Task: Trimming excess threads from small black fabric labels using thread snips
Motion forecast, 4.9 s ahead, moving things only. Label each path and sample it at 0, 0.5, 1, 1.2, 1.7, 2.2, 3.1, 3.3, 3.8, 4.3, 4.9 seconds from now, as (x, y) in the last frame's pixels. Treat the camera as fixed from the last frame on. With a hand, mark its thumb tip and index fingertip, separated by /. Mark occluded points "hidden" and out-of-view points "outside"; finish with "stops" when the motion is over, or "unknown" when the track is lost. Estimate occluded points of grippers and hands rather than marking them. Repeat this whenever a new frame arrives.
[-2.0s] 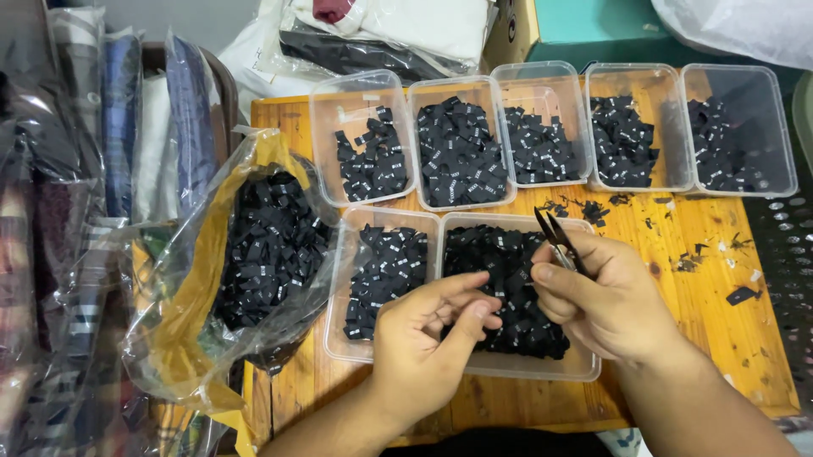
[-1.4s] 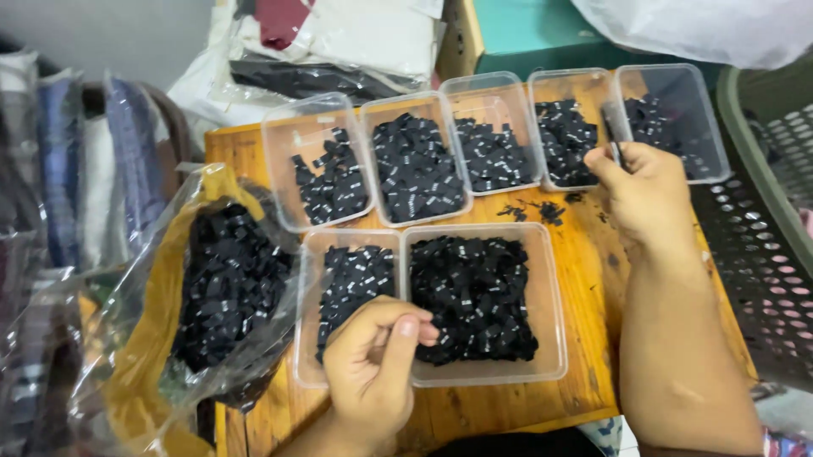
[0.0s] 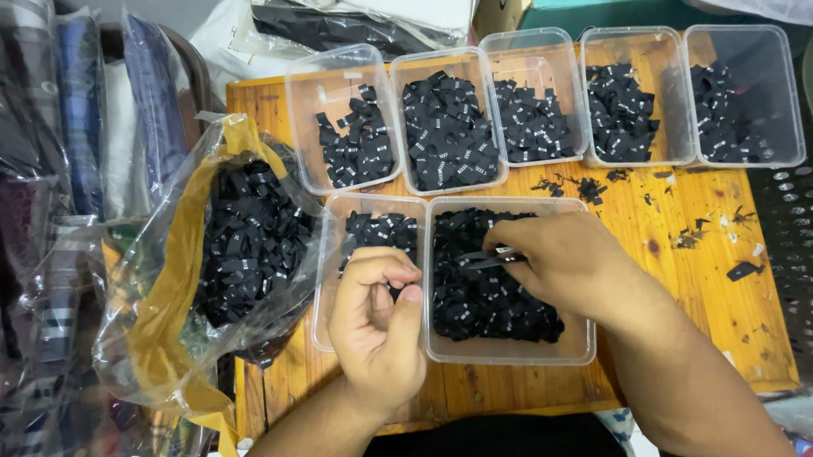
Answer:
metal thread snips with black blades: (493, 259) (542, 263) (550, 258) (550, 263) (566, 246) (566, 281) (554, 267) (549, 268) (544, 276) (539, 282) (529, 287)
small black fabric label: hidden (490, 278) (482, 276) (485, 280) (480, 275) (489, 293) (480, 282) (478, 280) (482, 289) (478, 291) (472, 287)
left hand: (409, 283)/(413, 281) (490, 297)/(481, 266) (474, 291)/(460, 273) (478, 291)/(463, 277) (467, 289)/(462, 276) (469, 304)/(469, 308) (455, 286)/(465, 270) (457, 290)/(459, 271) (458, 294)/(472, 287) (466, 297)/(450, 247) (476, 306)/(446, 243)
right hand: (513, 264)/(491, 245) (510, 271)/(501, 268) (514, 272)/(500, 262) (506, 278)/(501, 272) (525, 251)/(523, 254) (511, 289)/(509, 286) (501, 278)/(505, 284) (501, 278)/(505, 285) (497, 286)/(500, 286) (493, 289)/(496, 289) (485, 287)/(485, 275)

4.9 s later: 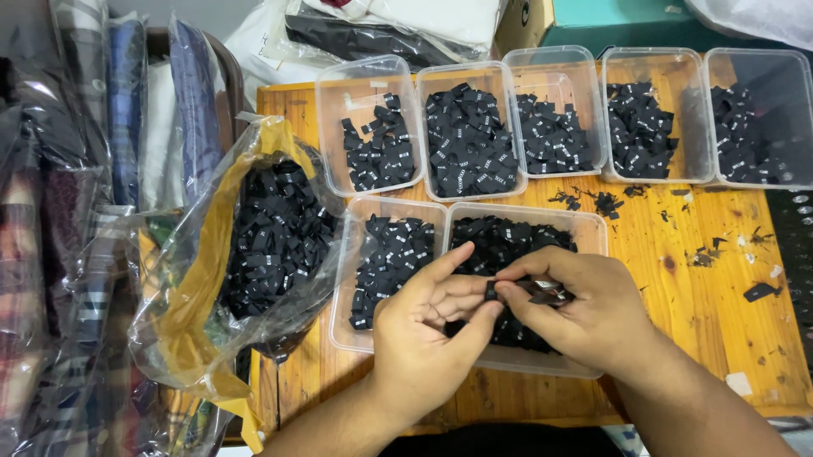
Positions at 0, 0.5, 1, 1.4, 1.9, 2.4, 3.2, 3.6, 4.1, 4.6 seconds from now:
metal thread snips with black blades: (547, 293) (553, 283) (578, 261) (563, 269) (568, 275) (564, 284) (571, 290) (568, 297) (518, 289) (521, 308)
small black fabric label: (492, 291) (495, 293) (511, 284) (503, 292) (501, 290) (502, 296) (500, 296) (500, 299) (468, 292) (470, 296)
left hand: (496, 309)/(469, 246) (493, 306)/(464, 239) (497, 312)/(495, 284) (489, 299)/(496, 287) (487, 303)/(490, 286) (500, 310)/(495, 290) (489, 304)/(489, 298) (496, 312)/(497, 303) (465, 297)/(459, 298) (468, 303)/(459, 301)
right hand: (504, 292)/(504, 280) (507, 294)/(508, 289) (527, 275)/(530, 275) (515, 287)/(522, 291) (519, 294)/(516, 291) (510, 301)/(515, 300) (518, 299)/(519, 296) (511, 304)/(514, 301) (528, 299)/(494, 291) (517, 320)/(505, 297)

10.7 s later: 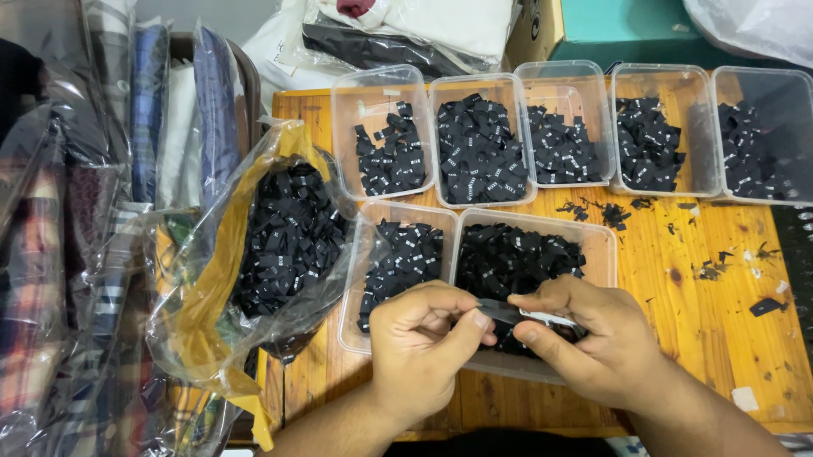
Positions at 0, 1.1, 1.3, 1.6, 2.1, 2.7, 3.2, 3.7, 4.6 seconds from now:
metal thread snips with black blades: (531, 316) (530, 314) (531, 314) (531, 315) (555, 299) (550, 318) (556, 317) (553, 315) (570, 310)
small black fabric label: (484, 305) (483, 303) (482, 303) (483, 303) (488, 301) (507, 316) (510, 306) (507, 316) (520, 323)
left hand: (483, 313)/(478, 312) (481, 311)/(477, 313) (480, 310)/(475, 314) (481, 309)/(476, 314) (484, 307)/(484, 300) (507, 326)/(507, 301) (507, 324)/(503, 296) (496, 318)/(491, 305) (505, 329)/(498, 302)
right hand: (523, 332)/(516, 302) (521, 329)/(516, 302) (522, 330)/(517, 303) (521, 329)/(519, 303) (523, 327)/(529, 285) (515, 333)/(522, 327) (519, 338)/(518, 324) (512, 332)/(519, 323) (529, 336)/(527, 310)

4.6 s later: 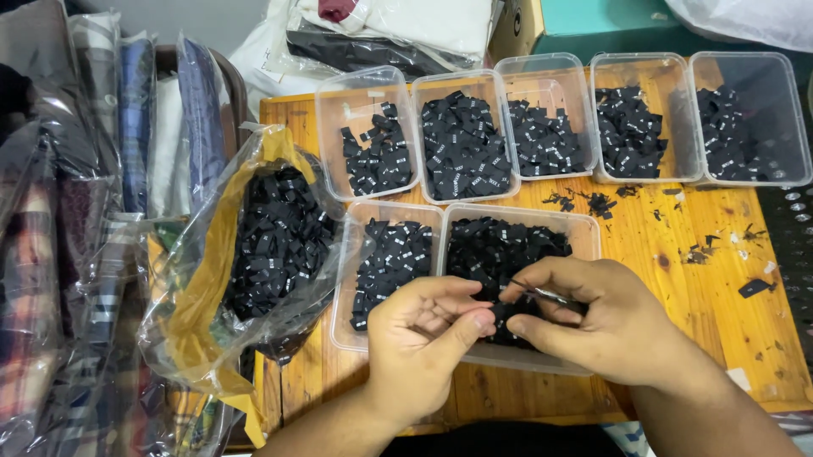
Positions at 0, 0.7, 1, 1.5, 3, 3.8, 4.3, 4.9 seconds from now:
metal thread snips with black blades: (550, 296) (541, 303) (538, 302) (529, 289) (487, 305) stops
small black fabric label: (500, 310) (497, 308) (501, 297) (468, 286) (457, 302) (459, 305) (462, 305) (455, 299)
left hand: (485, 316)/(477, 291) (488, 317)/(477, 302) (494, 315)/(492, 296) (459, 291)/(462, 287) (450, 308)/(453, 302) (452, 308)/(453, 302) (456, 309)/(459, 307) (446, 304)/(452, 299)
right hand: (511, 322)/(509, 298) (505, 318)/(512, 309) (507, 316)/(515, 310) (521, 306)/(502, 285) (494, 327)/(487, 309) stops

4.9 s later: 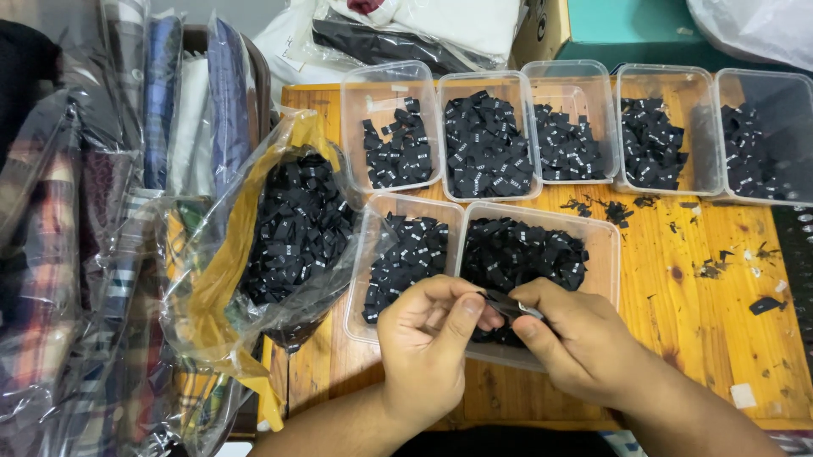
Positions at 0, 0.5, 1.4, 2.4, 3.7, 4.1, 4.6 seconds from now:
metal thread snips with black blades: (512, 305) (510, 306) (515, 305) (517, 301) (572, 267) (570, 267) (571, 275)
small black fabric label: (484, 294) (485, 297) (490, 299) (498, 299) (525, 296) (518, 290) (519, 291)
left hand: (475, 299)/(480, 295) (477, 301)/(482, 297) (481, 304)/(486, 303) (486, 302)/(491, 304) (522, 315)/(505, 267) (511, 303)/(496, 268) (513, 305)/(496, 266)
right hand: (521, 323)/(508, 310) (516, 326)/(507, 313) (521, 325)/(510, 312) (527, 317)/(513, 309) (543, 285)/(548, 297) (550, 285)/(529, 274) (537, 295)/(535, 288)

